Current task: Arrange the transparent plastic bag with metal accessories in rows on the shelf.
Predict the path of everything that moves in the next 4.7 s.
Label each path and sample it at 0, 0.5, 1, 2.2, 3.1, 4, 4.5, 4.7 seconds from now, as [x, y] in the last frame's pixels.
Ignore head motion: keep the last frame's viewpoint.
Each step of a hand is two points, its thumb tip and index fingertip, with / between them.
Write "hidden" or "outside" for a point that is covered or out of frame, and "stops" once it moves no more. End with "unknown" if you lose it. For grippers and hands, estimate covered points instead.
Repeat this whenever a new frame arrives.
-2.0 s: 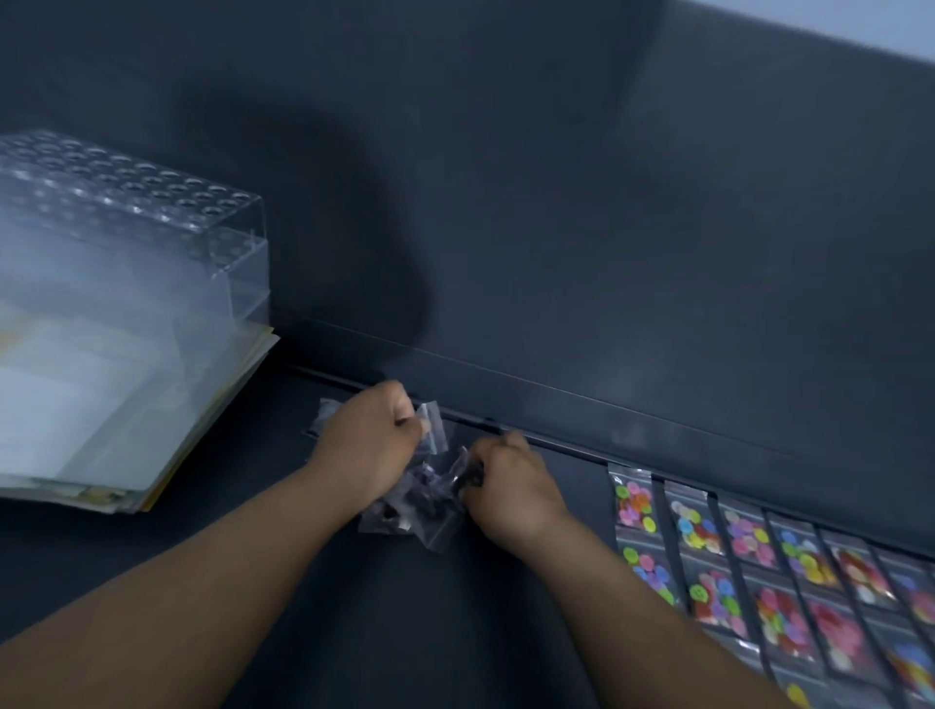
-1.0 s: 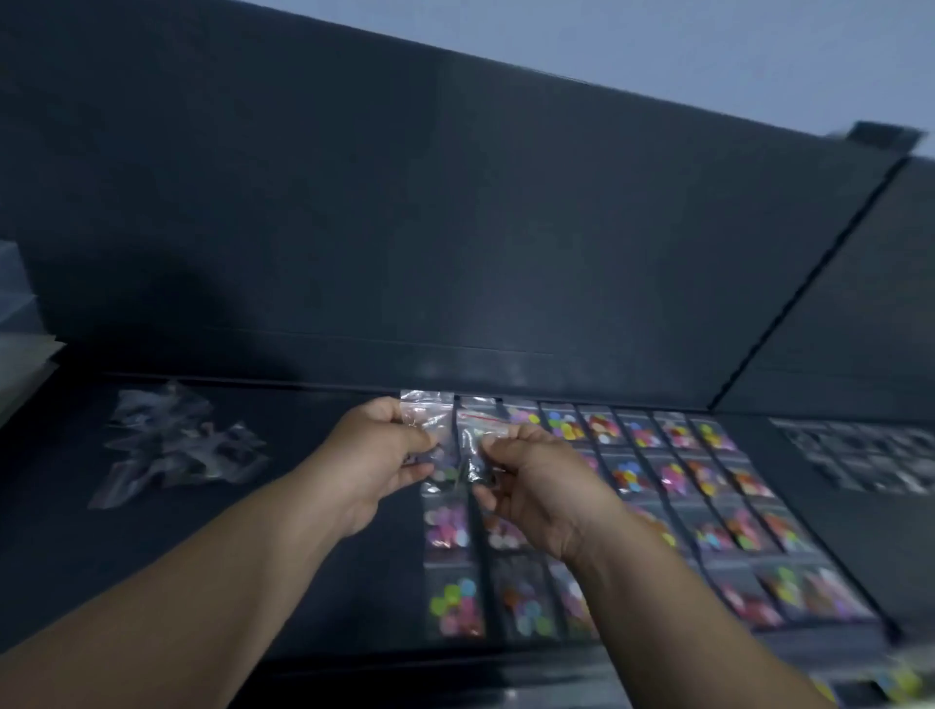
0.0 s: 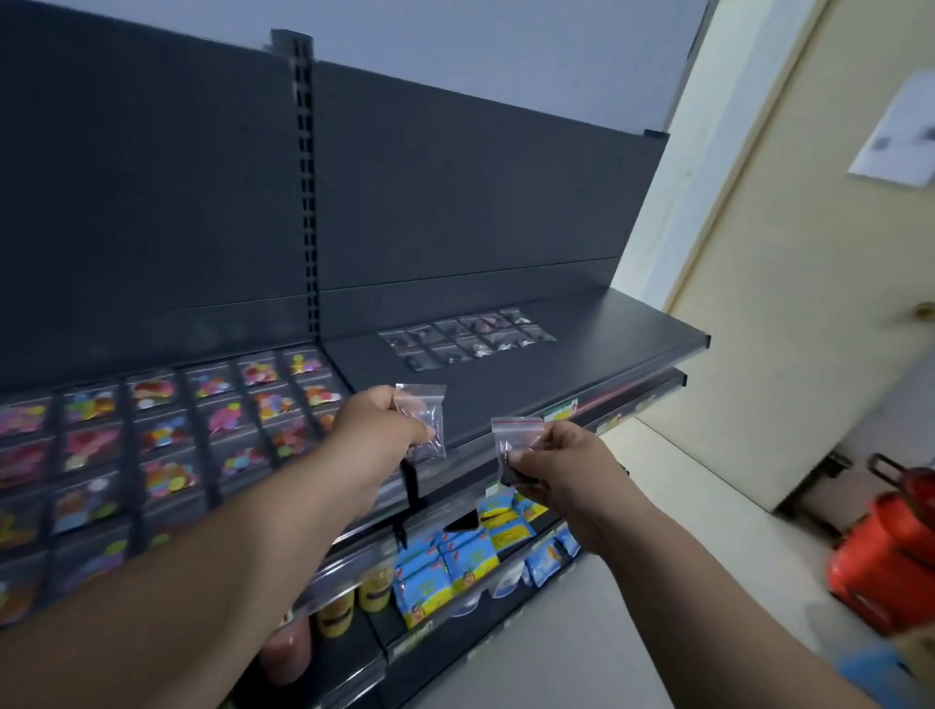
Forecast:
small clear bag of metal accessories: [421, 420] [434, 376] [439, 386] [446, 387] hidden hidden hidden hidden
small clear bag of metal accessories: [517, 446] [494, 364] [484, 356] [481, 364] hidden hidden hidden hidden
left hand: [431, 432]/[426, 411] [444, 379]/[435, 365] [445, 385]/[440, 369] [449, 386]/[460, 379] [424, 366]/[384, 364] outside unknown
right hand: [507, 457]/[515, 450] [494, 381]/[496, 374] [482, 371]/[482, 361] [483, 375]/[470, 379] [424, 374]/[399, 353] outside outside outside

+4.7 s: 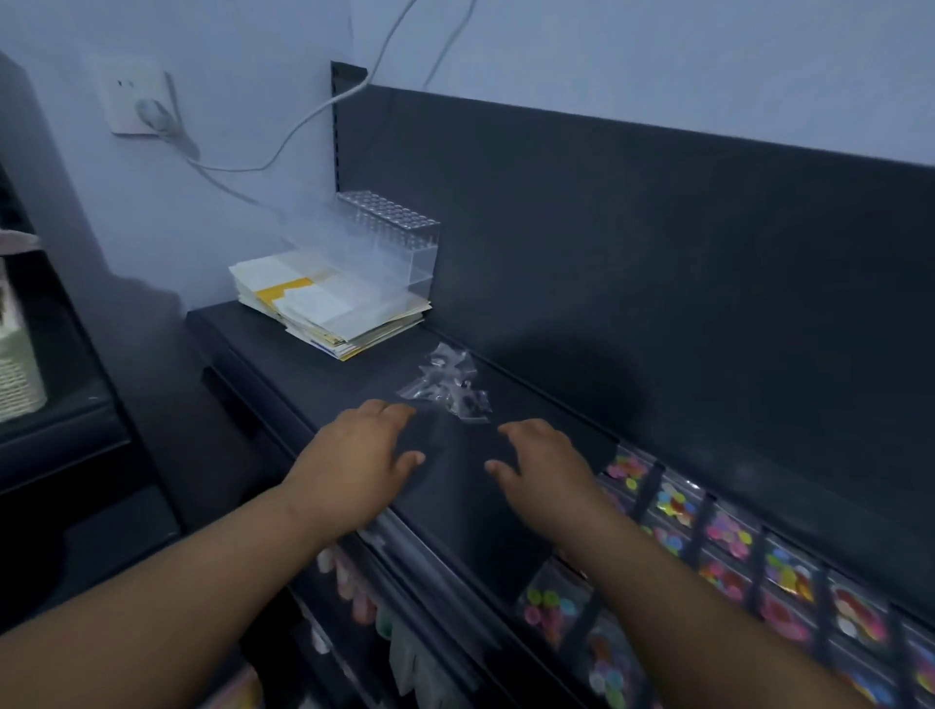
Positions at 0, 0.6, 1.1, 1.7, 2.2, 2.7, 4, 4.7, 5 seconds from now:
small clear bag of silver metal accessories: hidden [451, 396] [466, 380] [549, 433] outside hidden hidden hidden hidden
small clear bag of metal accessories: hidden [461, 377] [483, 345] [566, 451] hidden hidden hidden hidden hidden
left hand: [426, 445]/[419, 395] [450, 405]/[458, 390] [461, 363]/[458, 366] [538, 412]/[539, 410] outside unknown
right hand: [486, 455]/[500, 422] [457, 415]/[469, 386] [502, 382]/[496, 387] [594, 478]/[594, 474] outside unknown

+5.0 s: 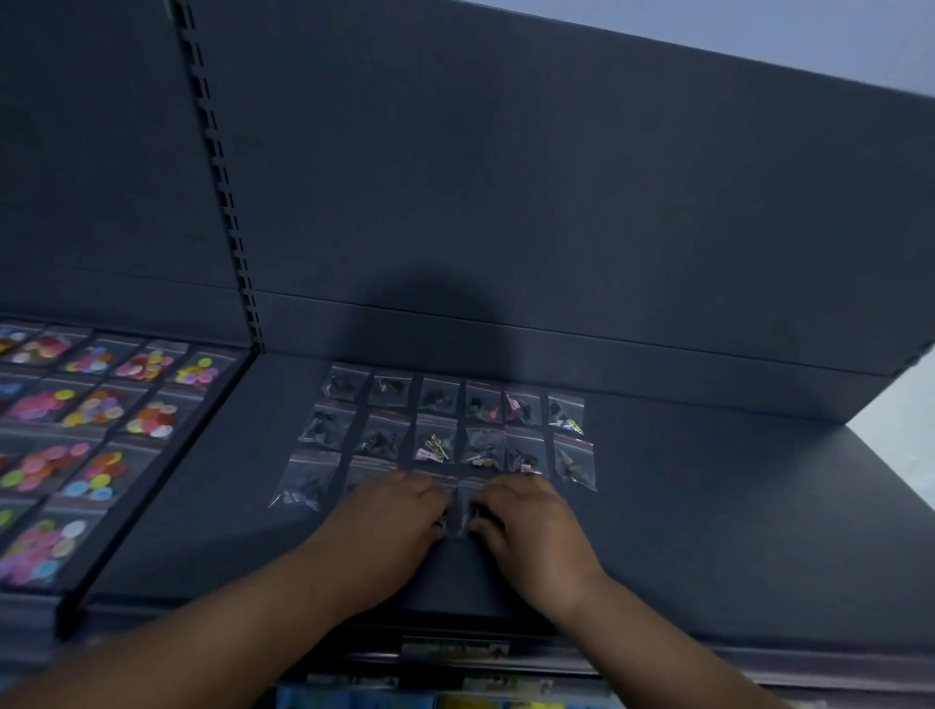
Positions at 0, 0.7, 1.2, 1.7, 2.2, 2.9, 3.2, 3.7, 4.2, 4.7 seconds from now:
small clear bag of silver metal accessories: [444, 507] [442, 501] [428, 496] stops
left hand: [447, 517]/[460, 490] [443, 511]/[456, 487] [394, 478]/[382, 447] [94, 495]/[81, 453] outside outside outside outside outside outside
right hand: [474, 516]/[473, 512] [475, 508]/[475, 508] [436, 483]/[441, 448] [175, 479]/[201, 423] outside outside outside outside outside outside

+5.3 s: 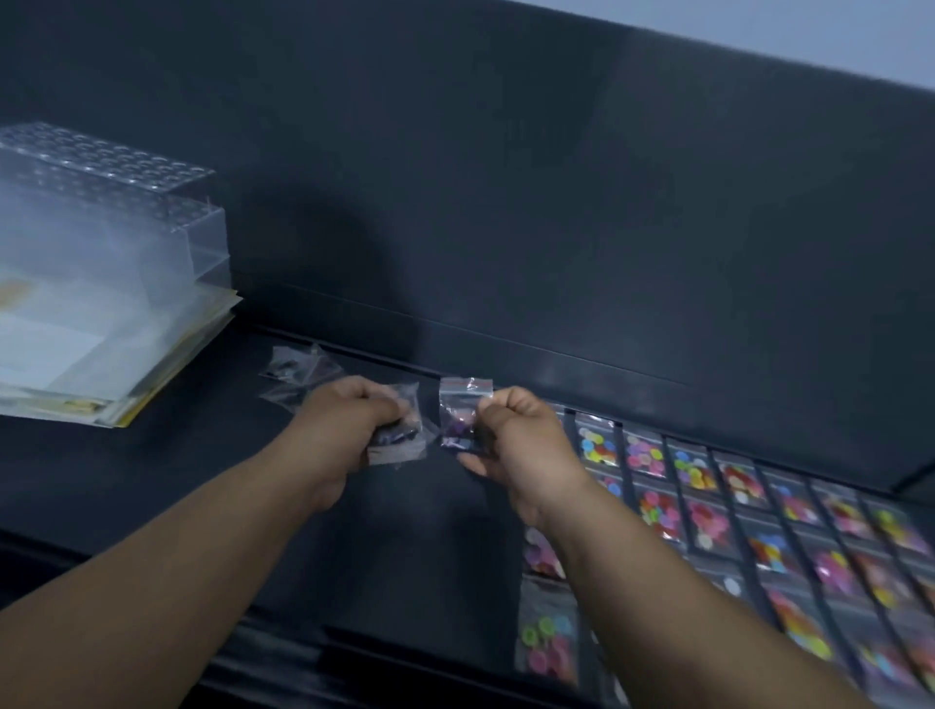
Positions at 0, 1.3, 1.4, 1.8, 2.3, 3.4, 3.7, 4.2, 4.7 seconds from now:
small clear bag of metal accessories: [394, 421] outside outside outside outside outside outside outside outside
small clear bag of pinkish metal accessories: [465, 414] outside outside outside outside outside outside outside outside
left hand: [406, 406]/[401, 404] outside outside outside outside outside outside outside outside
right hand: [479, 406]/[478, 408] outside outside outside outside outside outside outside outside

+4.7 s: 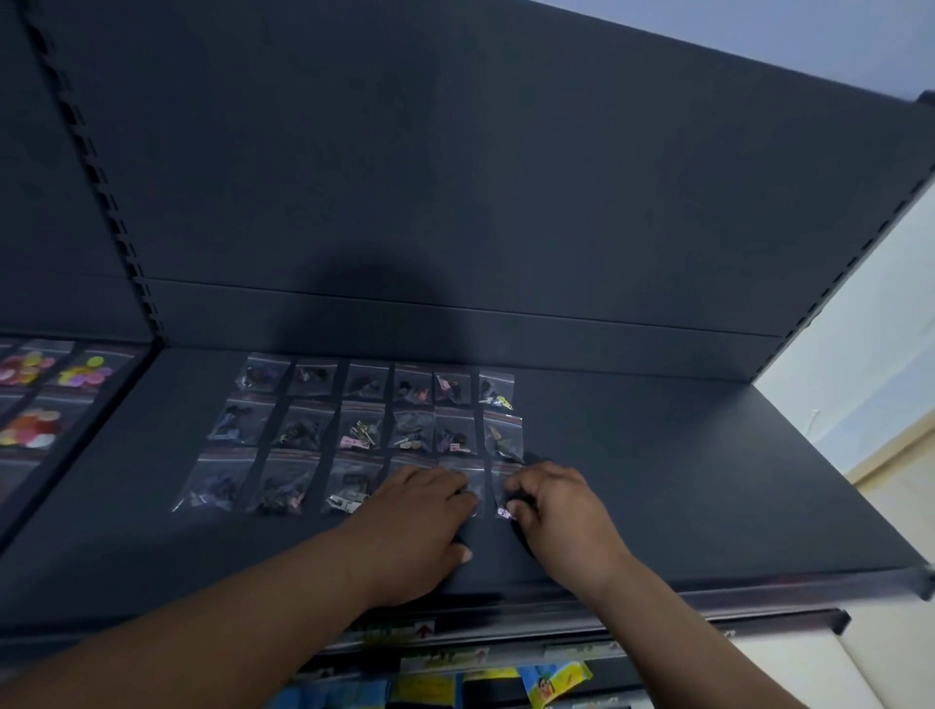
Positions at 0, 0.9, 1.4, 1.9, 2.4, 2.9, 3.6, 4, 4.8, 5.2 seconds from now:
left hand: [479, 538]/[489, 475] [289, 494]/[296, 416] outside unknown
right hand: [512, 496]/[504, 495] [357, 458]/[362, 441] outside unknown

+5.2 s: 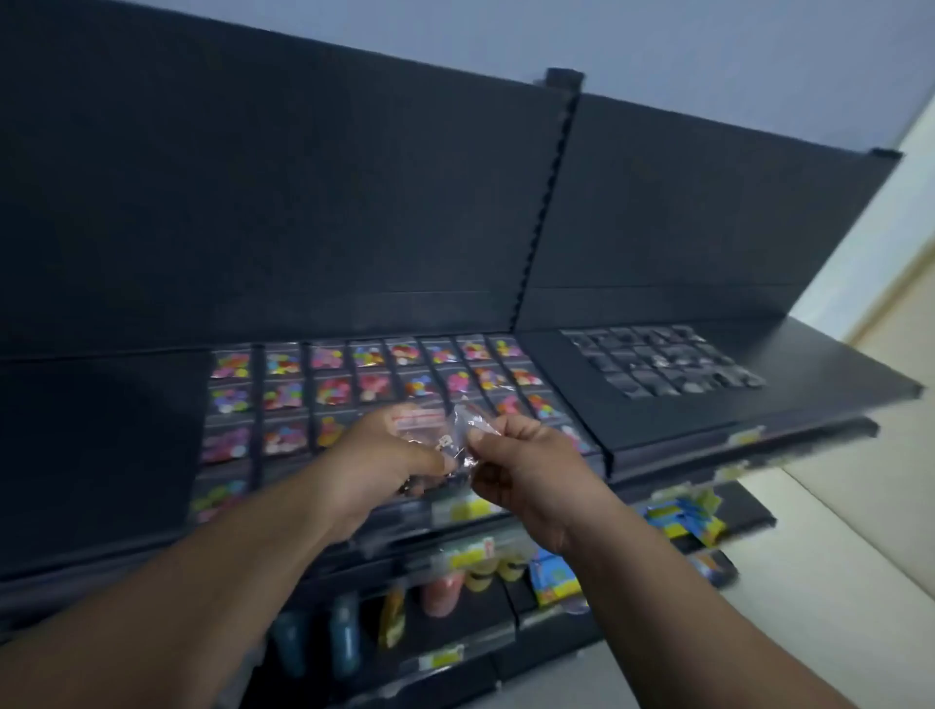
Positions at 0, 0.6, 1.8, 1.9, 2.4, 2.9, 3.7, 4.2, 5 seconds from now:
small clear bag of metal accessories: [466, 437] [682, 486] [662, 415] [664, 417] [702, 406] [694, 407] [674, 416] [675, 412] hidden
small clear bag of dark metal accessories: [424, 439] [648, 450] [657, 373] [661, 374] [688, 367] [695, 400] [687, 413] hidden hidden
left hand: [453, 468]/[456, 430] [669, 457]/[666, 449] [659, 379]/[659, 368] [663, 377]/[662, 368] [692, 370]/[686, 361] [687, 390]/[677, 372] [672, 409]/[667, 413] [655, 418]/[643, 394] [324, 598]/[231, 543]
right hand: [460, 436]/[477, 445] [689, 491]/[706, 492] [672, 418]/[674, 404] [672, 421]/[672, 403] [693, 379]/[697, 371] [700, 403]/[705, 392] [692, 411]/[678, 408] [677, 391]/[657, 378] [392, 534]/[350, 471]

